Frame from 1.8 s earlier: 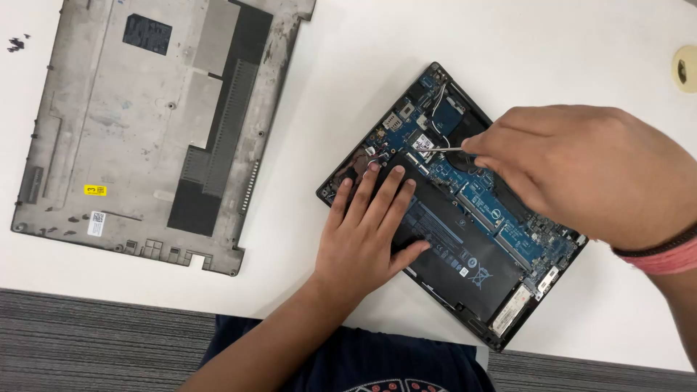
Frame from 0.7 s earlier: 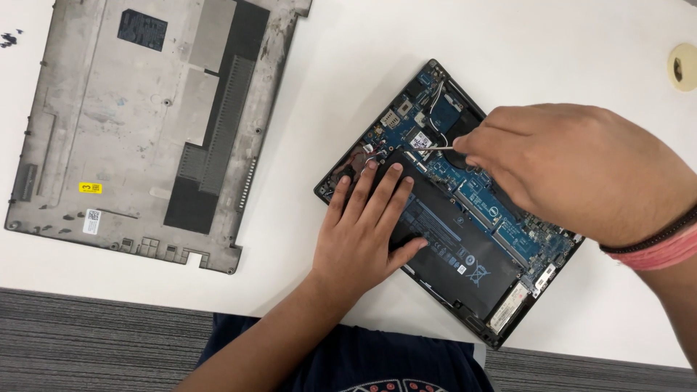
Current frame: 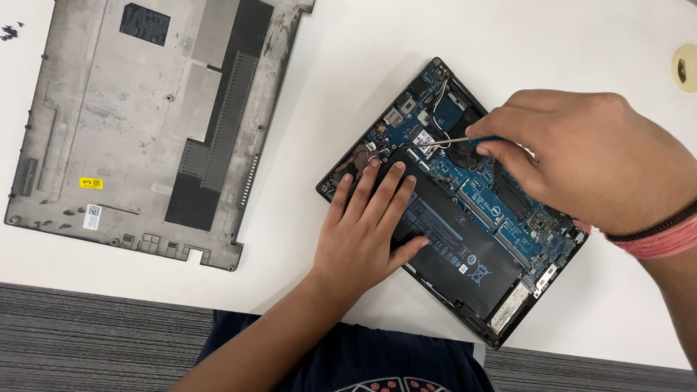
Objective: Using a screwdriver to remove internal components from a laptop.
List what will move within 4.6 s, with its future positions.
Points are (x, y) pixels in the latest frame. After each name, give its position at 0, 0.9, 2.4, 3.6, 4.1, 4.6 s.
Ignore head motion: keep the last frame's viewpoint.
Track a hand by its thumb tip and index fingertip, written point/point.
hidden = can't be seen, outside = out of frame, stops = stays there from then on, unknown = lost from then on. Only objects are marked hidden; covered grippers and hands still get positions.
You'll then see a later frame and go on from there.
blue-handled screwdriver: (479, 139) hidden (467, 117) hidden (447, 119) (457, 116)
left hand: (429, 244)/(407, 183) (428, 237)/(409, 178) (428, 233)/(410, 177) (428, 229)/(412, 174) (425, 229)/(410, 172) (445, 119)/(438, 102)
right hand: (482, 151)/(477, 134) (467, 144)/(461, 130) (486, 110)/(499, 98) (486, 140)/(471, 126) (453, 129)/(465, 110) (459, 99)/(486, 111)

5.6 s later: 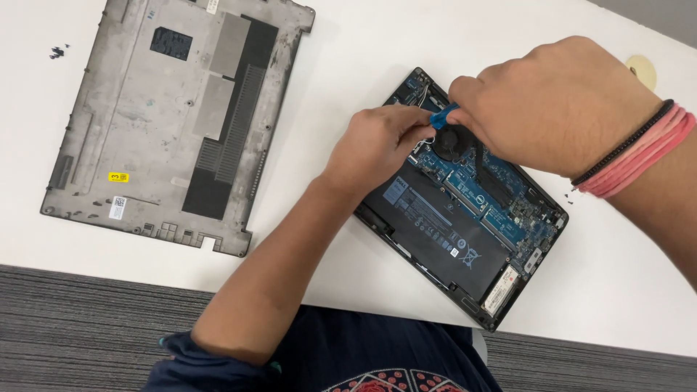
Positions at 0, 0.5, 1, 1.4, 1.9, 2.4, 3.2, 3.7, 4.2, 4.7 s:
blue-handled screwdriver: (440, 118) (437, 123) (444, 127) (436, 128) (431, 129) (427, 124) (432, 117) (431, 119) (429, 121) (426, 135)
left hand: (434, 130)/(431, 120) (445, 127)/(431, 119) (441, 136)/(445, 122) (395, 195)/(338, 125) (398, 194)/(341, 126) (397, 195)/(341, 130) (397, 191)/(344, 128) (393, 191)/(350, 132) (353, 181)/(344, 129) (322, 178)/(323, 134)
right hand: (456, 124)/(486, 104) (449, 108)/(501, 116) (491, 118)/(447, 104) (452, 125)/(480, 117) (471, 126)/(441, 114) (447, 130)/(473, 132) (438, 102)/(464, 104) (446, 136)/(445, 128) (433, 128)/(453, 127) (443, 132)/(464, 136)

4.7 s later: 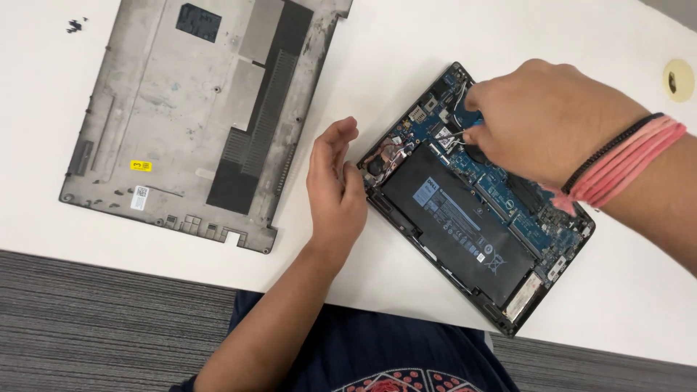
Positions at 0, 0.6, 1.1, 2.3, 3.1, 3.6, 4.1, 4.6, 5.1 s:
blue-handled screwdriver: (464, 133) (472, 130) (469, 132) (460, 136) hidden hidden hidden (471, 155) (499, 181)
open laptop with exposed motherboard: (475, 200) (475, 200) (475, 200) (475, 200) (475, 200) (475, 200) (475, 200) (475, 200) (461, 218)
left hand: (345, 171)/(350, 124) (347, 162)/(352, 123) (354, 162)/(360, 128) (364, 162)/(372, 138) (365, 172)/(376, 150) (366, 170)/(379, 151) (364, 171)/(378, 156) (369, 180)/(382, 164) (371, 191)/(383, 168)
right hand: (485, 133)/(506, 137) (500, 141)/(496, 134) (480, 127)/(498, 138) (473, 136)/(476, 138) (459, 166)/(463, 167) (470, 172)/(477, 167) (476, 141)/(476, 145) (478, 144)/(474, 150) (505, 165)/(469, 158)

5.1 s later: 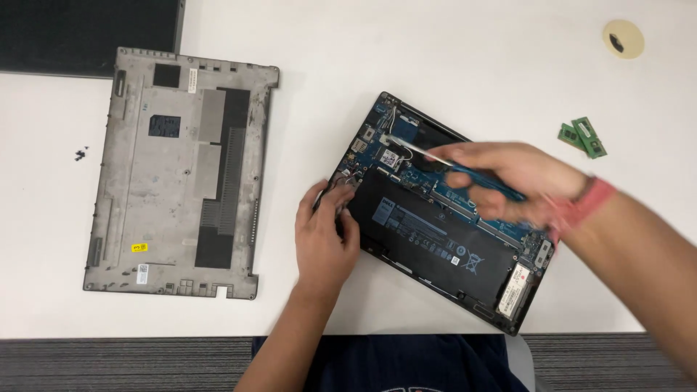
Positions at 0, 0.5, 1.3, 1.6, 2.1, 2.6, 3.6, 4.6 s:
blue-handled screwdriver: (457, 168) (541, 248) (536, 244) (533, 244) (547, 244) (540, 223) (547, 242) (542, 255)
open laptop with exposed motherboard: (438, 212) (446, 197) (430, 204) (429, 204) (440, 200) (423, 212) (413, 235) (422, 238)
left hand: (344, 212)/(347, 189) (360, 202)/(350, 173) (419, 290)/(456, 200) (419, 287)/(459, 200) (374, 187)/(330, 129) (355, 243)/(305, 200) (372, 331)/(335, 253) (369, 327)/(331, 258)
right hand: (453, 153)/(426, 155) (549, 244)/(541, 233) (539, 247)/(528, 235) (533, 247)/(523, 235) (547, 249)/(537, 241) (545, 224)/(530, 223) (553, 248)/(537, 253) (550, 255)/(532, 251)

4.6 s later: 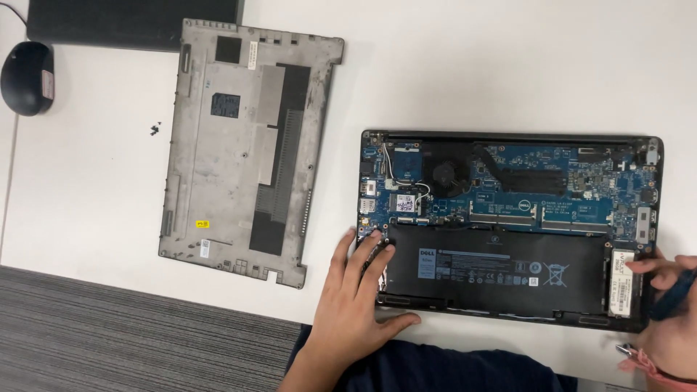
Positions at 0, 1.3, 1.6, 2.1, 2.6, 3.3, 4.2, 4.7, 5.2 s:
blue-handled screwdriver: (684, 281) (676, 281) (676, 283) (677, 281) (678, 282) (681, 285) (680, 280) outside (695, 297)
open laptop with exposed motherboard: (506, 230) (498, 230) (495, 229) (496, 228) (494, 232) (476, 234) stops
left hand: (419, 324)/(388, 249) (384, 210)/(350, 155) (382, 187)/(348, 135) (365, 161)/(369, 157) (347, 170)/(354, 168) (355, 183)/(359, 177) (359, 203)/(363, 184) stops
right hand: outside/(669, 270) (695, 284)/(659, 273) (689, 292)/(657, 284) (688, 292)/(658, 288) (689, 291)/(658, 288) (694, 291)/(658, 284) (692, 287)/(665, 274) outside outside/(682, 288)

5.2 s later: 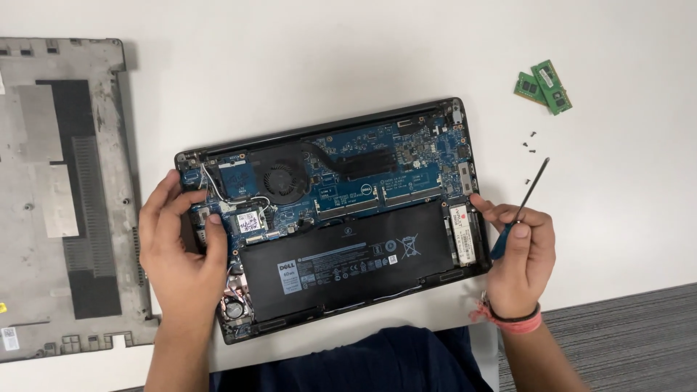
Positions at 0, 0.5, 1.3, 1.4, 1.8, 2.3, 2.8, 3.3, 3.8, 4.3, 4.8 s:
blue-handled screwdriver: (514, 221) (507, 221) (526, 233) (510, 249) (492, 244) (496, 254) (489, 255) (539, 288) (534, 288) (528, 281) (510, 279)
open laptop with exposed motherboard: (337, 219) (334, 218) (332, 213) (331, 212) (331, 208) (342, 222) (332, 194) (320, 191) (313, 184) stops
left hand: (211, 219)/(205, 197) (209, 219)/(206, 198) (210, 216)/(205, 196) (209, 214)/(205, 194) (208, 212)/(205, 193) (284, 350)/(249, 242) (273, 310)/(247, 273) (341, 318)/(356, 295) (371, 313)/(377, 279) stops
right hand: (524, 224)/(506, 216) (518, 221)/(498, 219) (515, 238)/(513, 228) (494, 255)/(500, 237) (468, 252)/(481, 251) (468, 281)/(479, 263) (461, 272)/(473, 250) (538, 301)/(551, 285) (532, 300)/(540, 283) (529, 295)/(534, 278) (538, 303)/(511, 288)

